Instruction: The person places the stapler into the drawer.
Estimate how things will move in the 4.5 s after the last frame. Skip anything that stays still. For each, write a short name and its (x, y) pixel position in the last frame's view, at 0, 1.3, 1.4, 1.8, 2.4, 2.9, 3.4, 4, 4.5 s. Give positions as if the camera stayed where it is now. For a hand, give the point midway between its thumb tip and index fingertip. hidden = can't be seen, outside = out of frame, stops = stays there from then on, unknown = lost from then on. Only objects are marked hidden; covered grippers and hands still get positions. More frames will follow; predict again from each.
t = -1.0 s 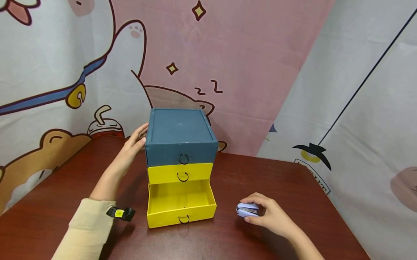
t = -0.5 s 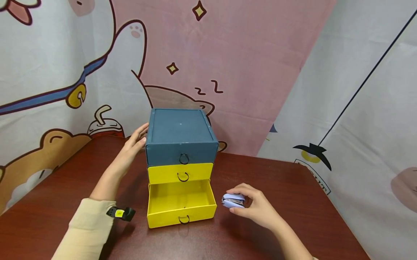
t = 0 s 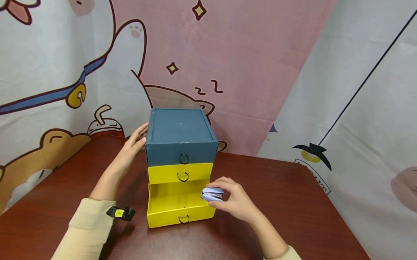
small lavender stapler: (212, 194) (195, 201) (195, 201) (195, 201) (195, 201) (194, 197) (193, 185) hidden hidden
yellow drawer with black ring handle: (182, 207) (182, 207) (182, 207) (182, 207) (181, 208) (181, 203) (180, 194) (179, 189) (180, 189)
right hand: (212, 196) (195, 196) (195, 197) (195, 213) (189, 231) (186, 226) (185, 209) (184, 198) (194, 194)

